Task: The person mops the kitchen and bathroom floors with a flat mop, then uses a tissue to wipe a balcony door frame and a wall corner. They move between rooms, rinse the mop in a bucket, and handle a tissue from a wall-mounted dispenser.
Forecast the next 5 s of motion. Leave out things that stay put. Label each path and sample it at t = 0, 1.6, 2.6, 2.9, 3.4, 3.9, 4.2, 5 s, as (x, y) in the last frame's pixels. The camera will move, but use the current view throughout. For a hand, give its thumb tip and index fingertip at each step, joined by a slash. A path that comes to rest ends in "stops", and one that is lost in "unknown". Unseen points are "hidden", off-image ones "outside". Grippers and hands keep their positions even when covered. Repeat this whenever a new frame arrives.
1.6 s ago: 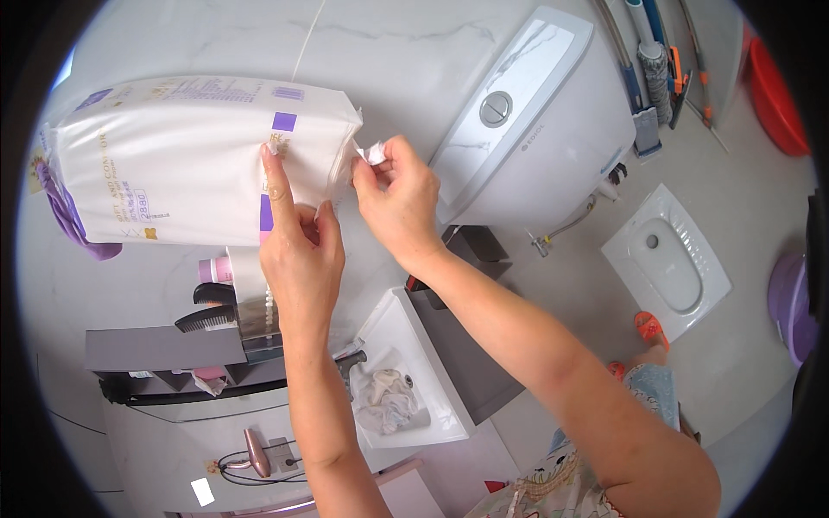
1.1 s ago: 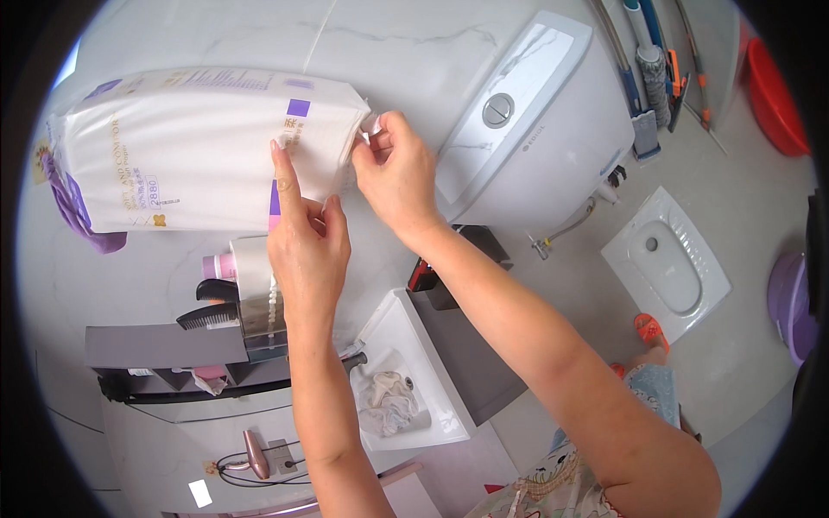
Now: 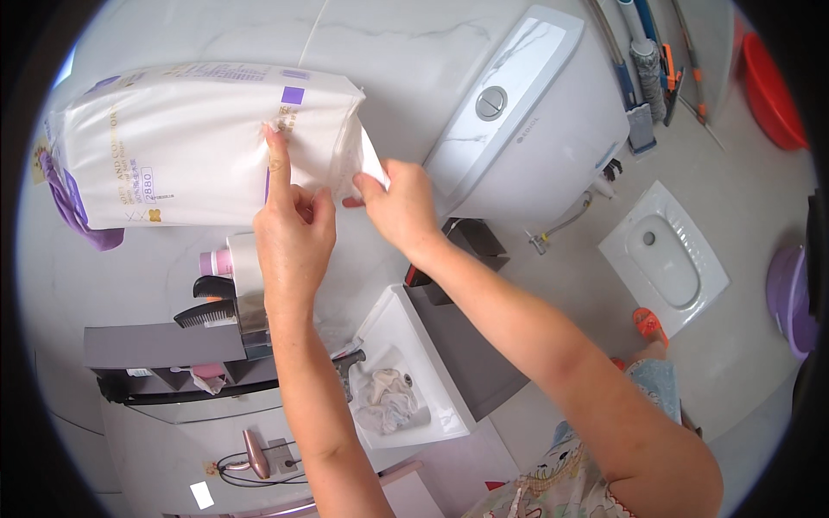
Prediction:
white paper tissue: (372, 162) (526, 282) outside outside outside outside outside (340, 450)
left hand: (317, 198)/(270, 129) (481, 336)/(474, 330) outside outside outside outside/(415, 516) (386, 513)/(386, 508) (341, 451)/(344, 448)
right hand: (358, 177)/(358, 181) (541, 310)/(538, 306) outside outside outside outside (381, 517)/(380, 517) (339, 449)/(338, 449)

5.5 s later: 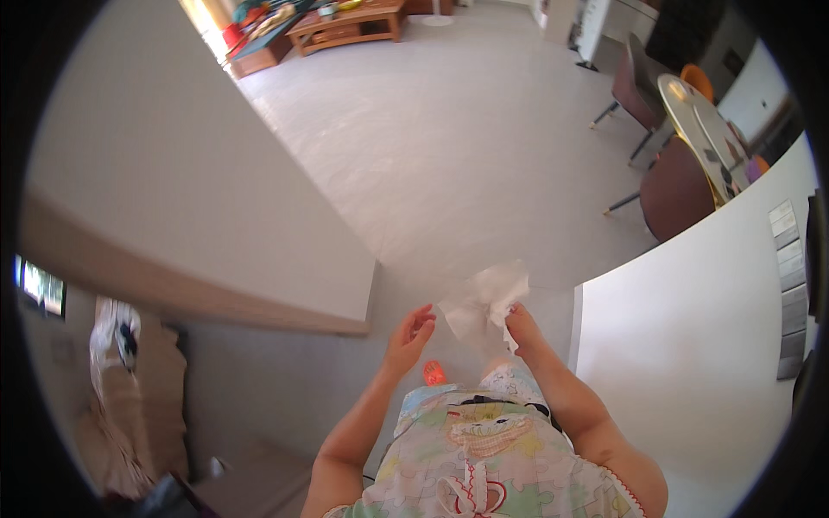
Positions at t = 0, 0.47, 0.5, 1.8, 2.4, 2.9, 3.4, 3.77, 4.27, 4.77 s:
white paper tissue: (486, 304) (472, 134) (466, 128) (304, 38) (269, 43) (214, 61) (205, 60) (195, 57) (178, 72) (171, 79)
left hand: (433, 324)/(434, 306) (451, 123)/(447, 136) (443, 112)/(440, 126) (282, 63)/(286, 68) (241, 60)/(244, 62) (208, 79)/(209, 81) (191, 74)/(191, 76) (185, 70)/(186, 71) (171, 74)/(176, 74) (170, 79)/(172, 80)
right hand: (494, 317)/(486, 303) (480, 135)/(467, 136) (470, 126)/(459, 129) (307, 32)/(303, 37) (270, 38)/(269, 41) (213, 59)/(212, 62) (206, 56)/(205, 58) (194, 56)/(195, 58) (180, 71)/(179, 74) (172, 77)/(171, 78)

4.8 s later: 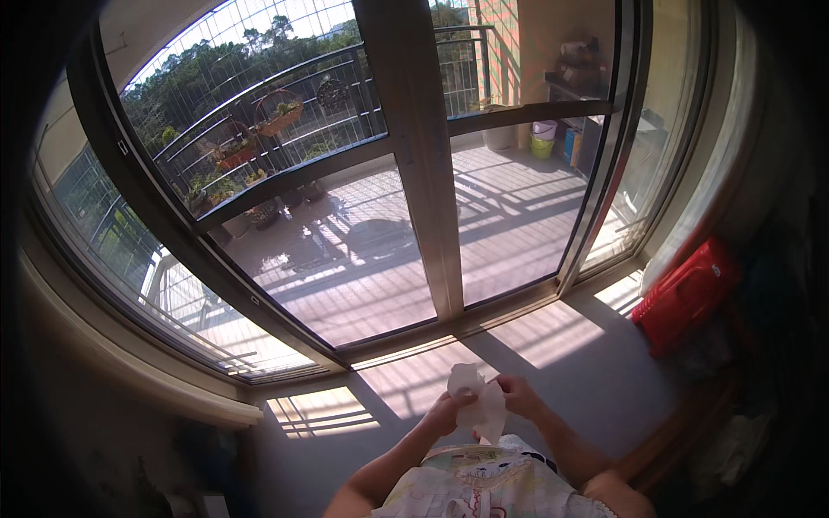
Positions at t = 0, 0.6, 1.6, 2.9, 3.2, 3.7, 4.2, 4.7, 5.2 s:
white paper tissue: (478, 401) (415, 299) (451, 278) (492, 242) (500, 207) (534, 191) (565, 225) (587, 245) (574, 263)
metal-framed sliding screen door: (528, 129) (535, 131) (590, 134) (572, 274) stops
left hand: (474, 395)/(478, 386) (407, 296)/(413, 298) (448, 270)/(453, 274) (488, 235)/(488, 239) (499, 200)/(498, 204) (537, 189)/(538, 190) (567, 224)/(567, 225) (582, 249)/(590, 248) (567, 266)/(574, 267)
right hand: (490, 388)/(487, 381) (454, 133)/(440, 132) (522, 119)/(504, 119) (603, 157)/(613, 150) (623, 221)/(631, 227) (515, 257)/(507, 257) (505, 246)/(501, 249) (514, 265)/(516, 268) (517, 256)/(520, 260)

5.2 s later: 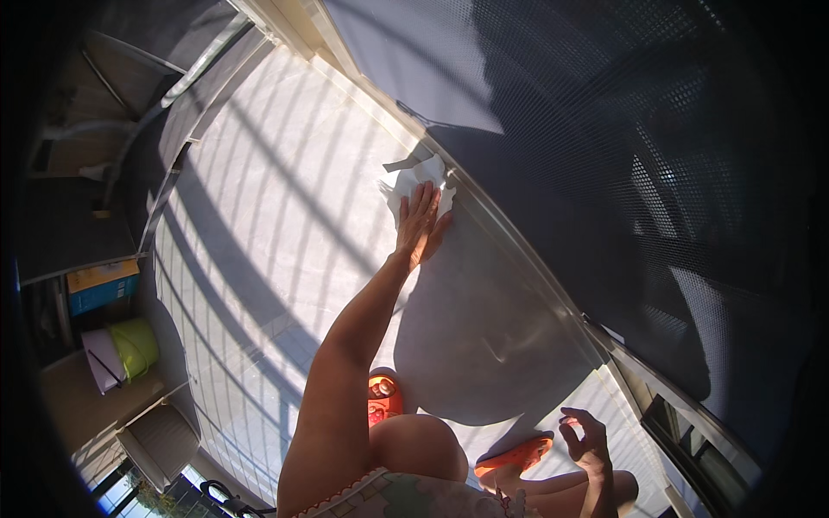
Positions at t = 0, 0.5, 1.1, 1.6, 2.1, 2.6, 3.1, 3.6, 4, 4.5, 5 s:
white paper tissue: (420, 189) (438, 212) (462, 254) (426, 258) (458, 253) (475, 270) (414, 237) (483, 259) (463, 259) (456, 317) (453, 326)
left hand: (447, 215)/(435, 188) (463, 242)/(461, 216) (457, 278)/(475, 264) (409, 258)/(424, 247) (462, 267)/(467, 255) (464, 281)/(476, 277) (416, 246)/(417, 235) (477, 280)/(485, 271) (463, 259)/(471, 247) (443, 325)/(455, 309) (442, 317)/(446, 304)
right hand: (563, 428)/(566, 412) (567, 428)/(560, 413) (553, 433)/(553, 415) (533, 443)/(541, 419) (527, 449)/(537, 422) (535, 442)/(545, 415) (533, 456)/(542, 430) (537, 451)/(546, 427) (528, 437)/(536, 415) (463, 315)/(460, 311) (469, 322)/(471, 318)

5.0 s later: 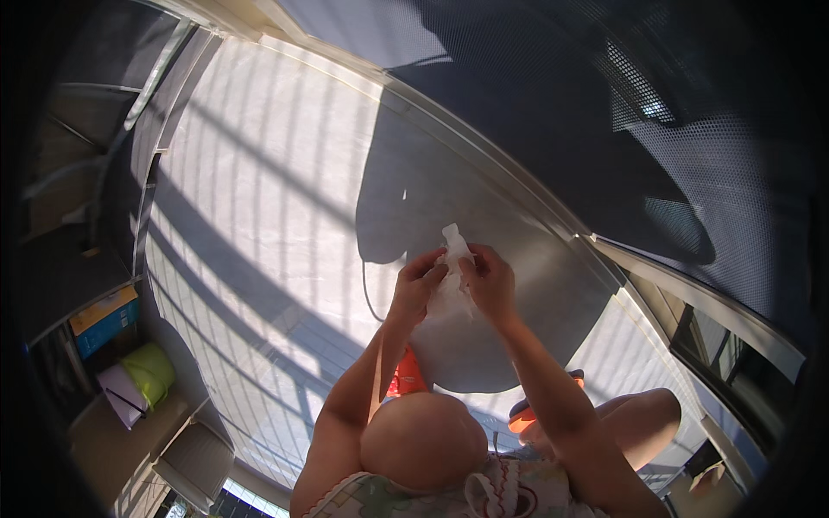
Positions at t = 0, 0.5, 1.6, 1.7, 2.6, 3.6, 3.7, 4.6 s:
white paper tissue: (453, 268) (406, 145) (468, 195) (470, 196) (477, 206) (436, 228) (445, 228) (659, 415)
left hand: (440, 261)/(442, 247) (408, 162)/(406, 149) (474, 204)/(473, 197) (468, 194)/(466, 190) (482, 214)/(485, 201) (445, 203)/(448, 211) (462, 211)/(462, 220) (690, 371)/(672, 383)
right hand: (469, 260)/(471, 256) (508, 288)/(506, 282) (507, 292)/(507, 286) (511, 290)/(510, 284) (509, 298)/(509, 291) (509, 295)/(511, 288) (514, 305)/(515, 296) (547, 421)/(545, 403)

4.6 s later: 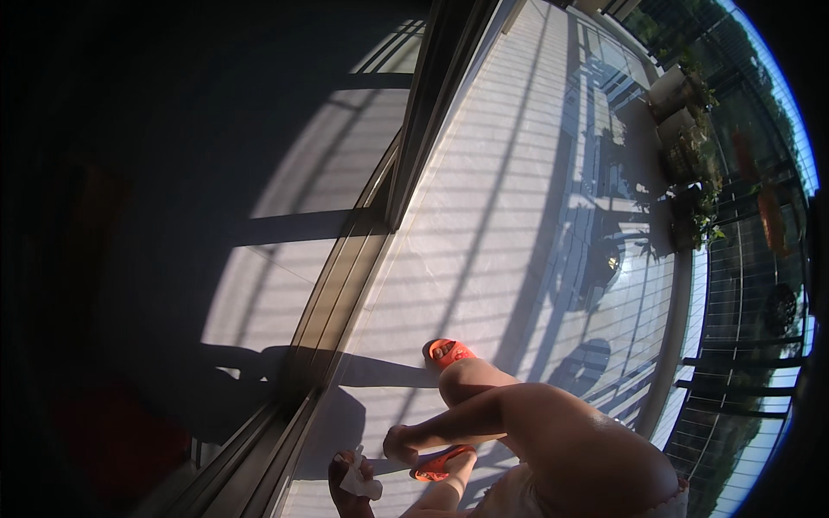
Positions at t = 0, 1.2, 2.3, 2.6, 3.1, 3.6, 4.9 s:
white paper tissue: (359, 477) outside outside outside outside outside outside
left hand: (332, 460)/(345, 462) outside outside outside outside outside outside
right hand: (417, 455)/(407, 453) (582, 247)/(575, 259) outside (244, 407)/(294, 443) unknown

